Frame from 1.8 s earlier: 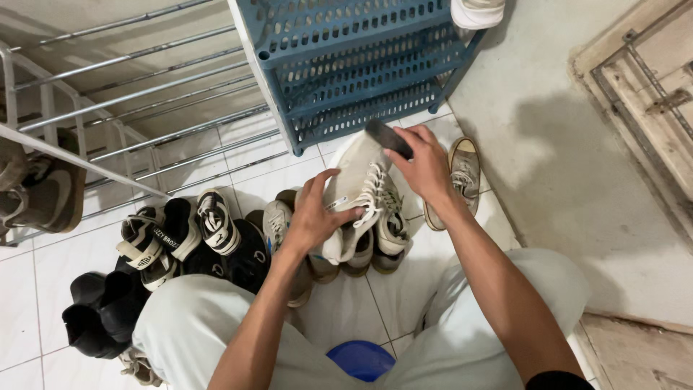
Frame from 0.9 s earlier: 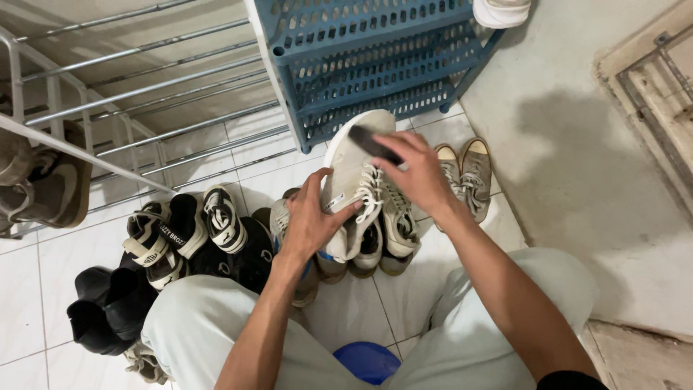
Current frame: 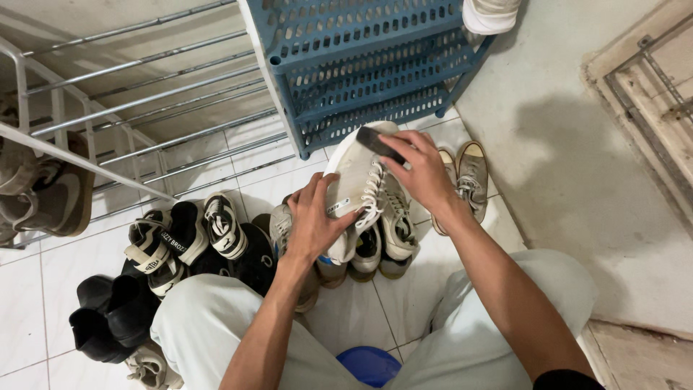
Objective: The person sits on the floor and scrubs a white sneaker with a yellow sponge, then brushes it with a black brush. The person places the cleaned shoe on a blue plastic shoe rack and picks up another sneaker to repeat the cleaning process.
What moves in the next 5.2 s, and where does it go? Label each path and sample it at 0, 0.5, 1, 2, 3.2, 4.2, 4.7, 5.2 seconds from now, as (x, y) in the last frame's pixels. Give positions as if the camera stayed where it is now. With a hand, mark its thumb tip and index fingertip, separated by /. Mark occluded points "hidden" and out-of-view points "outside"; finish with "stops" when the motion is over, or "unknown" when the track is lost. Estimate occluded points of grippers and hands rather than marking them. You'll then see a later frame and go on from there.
off-white knit sneaker: (355, 191) (354, 191) (356, 184) (364, 173) (363, 177) (374, 178) (369, 187) (366, 184)
black shoe brush: (381, 146) (367, 161) (371, 155) (410, 135) (391, 154) (417, 133) (392, 146) (395, 146)
left hand: (360, 213)/(335, 176) (358, 217)/(338, 176) (361, 209)/(334, 173) (348, 192)/(335, 170) (360, 205)/(341, 171) (359, 200)/(353, 172) (385, 230)/(346, 166) (364, 224)/(348, 165)
right hand: (383, 162)/(382, 137) (367, 176)/(365, 153) (376, 173)/(373, 147) (404, 154)/(411, 122) (390, 175)/(389, 147) (417, 142)/(422, 128) (390, 165)/(398, 144) (394, 163)/(403, 133)

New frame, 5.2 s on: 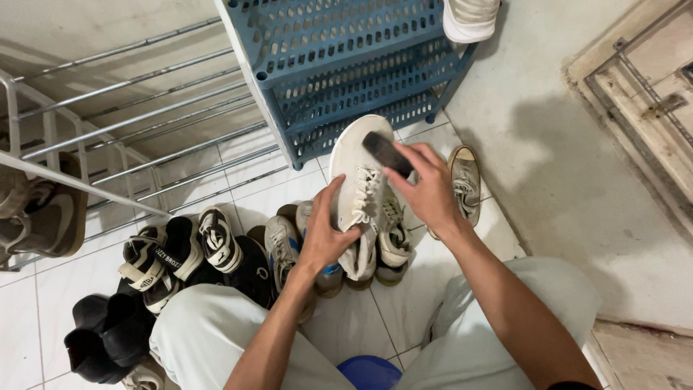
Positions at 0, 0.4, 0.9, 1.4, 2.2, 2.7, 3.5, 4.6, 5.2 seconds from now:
off-white knit sneaker: (360, 193) (359, 195) (359, 195) (361, 196) (360, 195) (359, 193) (363, 188) (367, 197) (375, 203)
black shoe brush: (387, 155) (366, 183) (367, 181) (367, 178) (390, 149) (375, 161) (410, 139) (386, 146) (395, 140)
left hand: (359, 232)/(341, 175) (364, 233)/(343, 179) (362, 234)/(338, 180) (364, 235)/(343, 180) (362, 237)/(345, 181) (361, 237)/(344, 179) (366, 230)/(348, 175) (372, 238)/(344, 173) (360, 208)/(346, 165)
right hand: (386, 172)/(394, 143) (371, 201)/(370, 168) (370, 201)/(372, 171) (371, 194)/(376, 162) (389, 167)/(399, 138) (375, 180)/(383, 148) (406, 154)/(421, 130) (392, 163)/(392, 146) (408, 154)/(399, 139)

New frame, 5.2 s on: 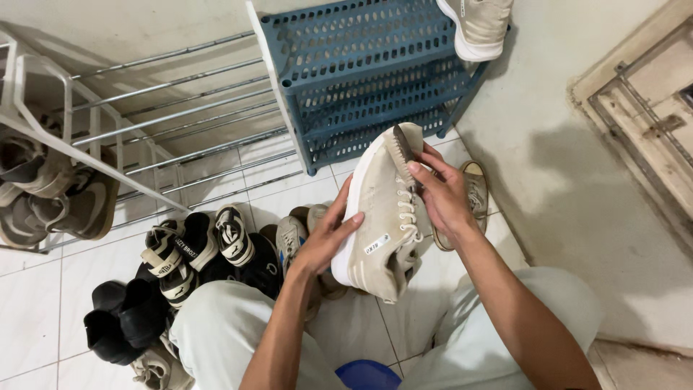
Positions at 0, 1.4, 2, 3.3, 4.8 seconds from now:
off-white knit sneaker: (379, 212) (388, 221) (380, 217) (370, 222) (371, 224)
black shoe brush: (402, 153) (400, 190) (400, 180) (384, 193) (379, 194)
left hand: (364, 215)/(354, 175) (376, 227)/(362, 180) (366, 228)/(353, 184) (358, 235)/(344, 191) (363, 234)/(345, 194)
right hand: (413, 166)/(406, 152) (400, 207)/(409, 179) (400, 198)/(411, 171) (384, 209)/(390, 179) (380, 210)/(385, 180)

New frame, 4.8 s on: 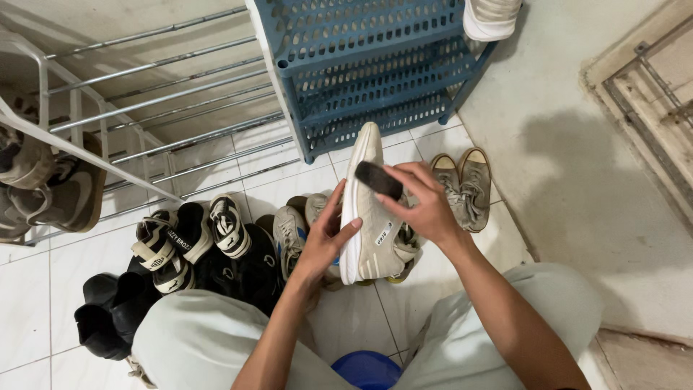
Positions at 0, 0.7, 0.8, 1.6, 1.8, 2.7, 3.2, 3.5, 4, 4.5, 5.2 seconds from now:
off-white knit sneaker: (370, 212) (366, 218) (364, 218) (361, 212) (359, 210) (357, 207) (361, 213) (358, 217) (362, 214) stops
black shoe brush: (379, 181) (387, 176) (372, 197) (382, 175) (371, 195) (383, 178) (374, 189) (363, 206) (380, 184) (388, 174) (387, 181)
left hand: (361, 222)/(343, 180) (359, 230)/(343, 191) (358, 227)/(342, 187) (352, 225)/(331, 186) (350, 222)/(326, 183) (350, 224)/(325, 185) (355, 227)/(331, 187) (357, 230)/(336, 186) (359, 234)/(342, 192) (361, 236)/(348, 193) (363, 240)/(354, 197)
right hand: (380, 198)/(385, 166) (387, 194)/(393, 164) (375, 216)/(376, 185) (382, 193)/(388, 164) (373, 215)/(375, 185) (383, 197)/(389, 171) (374, 204)/(380, 176) (369, 221)/(369, 191) (379, 201)/(384, 169) (387, 191)/(386, 159) (389, 199)/(383, 172)

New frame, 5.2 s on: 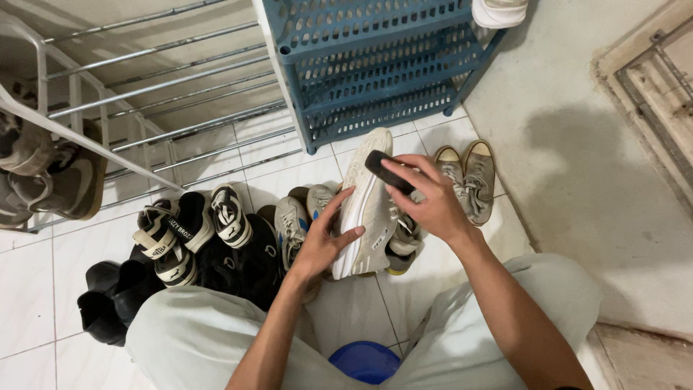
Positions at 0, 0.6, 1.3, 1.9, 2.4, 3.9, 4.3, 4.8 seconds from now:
off-white knit sneaker: (366, 208) (366, 207) (356, 200) (351, 196) (348, 194) (338, 175) (331, 174) (332, 173)
black shoe brush: (390, 172) (390, 168) (382, 176) (373, 186) (386, 173) (366, 198) (359, 205) (360, 201)
left hand: (365, 232)/(355, 188) (360, 225)/(346, 183) (350, 215)/(322, 179) (344, 208)/(318, 174) (339, 208)/(312, 176) (345, 213)/(305, 173) stops
right hand: (392, 190)/(386, 162) (389, 185)/(387, 157) (379, 192)/(379, 165) (373, 207)/(372, 173) (389, 185)/(391, 169) (370, 214)/(371, 184) (363, 223)/(364, 191) (362, 220)/(366, 188)

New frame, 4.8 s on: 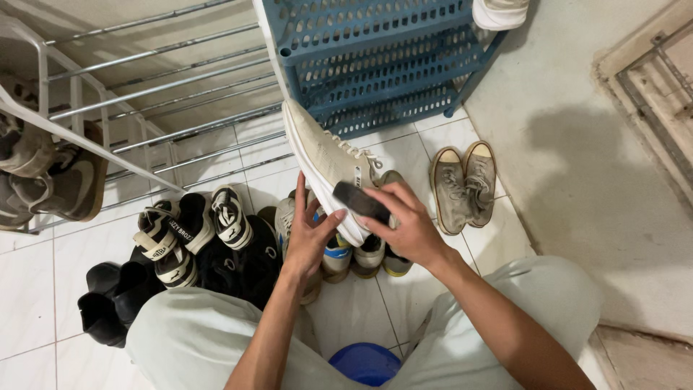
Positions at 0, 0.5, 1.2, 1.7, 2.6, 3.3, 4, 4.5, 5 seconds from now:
off-white knit sneaker: (334, 174) (343, 179) (351, 181) (354, 183) (366, 187) (373, 194) (332, 175) (326, 172) (322, 173)
black shoe brush: (362, 203) (383, 175) (384, 174) (362, 201) (367, 191) (385, 169) (358, 209) (357, 211) (350, 219)
left hand: (342, 214)/(302, 173) (346, 218)/(310, 175) (350, 224)/(321, 175) (354, 226)/(325, 178) (358, 231)/(338, 188) (363, 231)/(344, 186) (338, 207)/(301, 178) (330, 205)/(293, 180) (317, 201)/(290, 186)
right hand: (364, 222)/(367, 190) (381, 191)/(389, 166) (383, 188)/(390, 163) (363, 218)/(366, 187) (370, 207)/(373, 178) (381, 184)/(393, 155) (358, 227)/(359, 194) (356, 229)/(355, 196) (353, 236)/(350, 202)

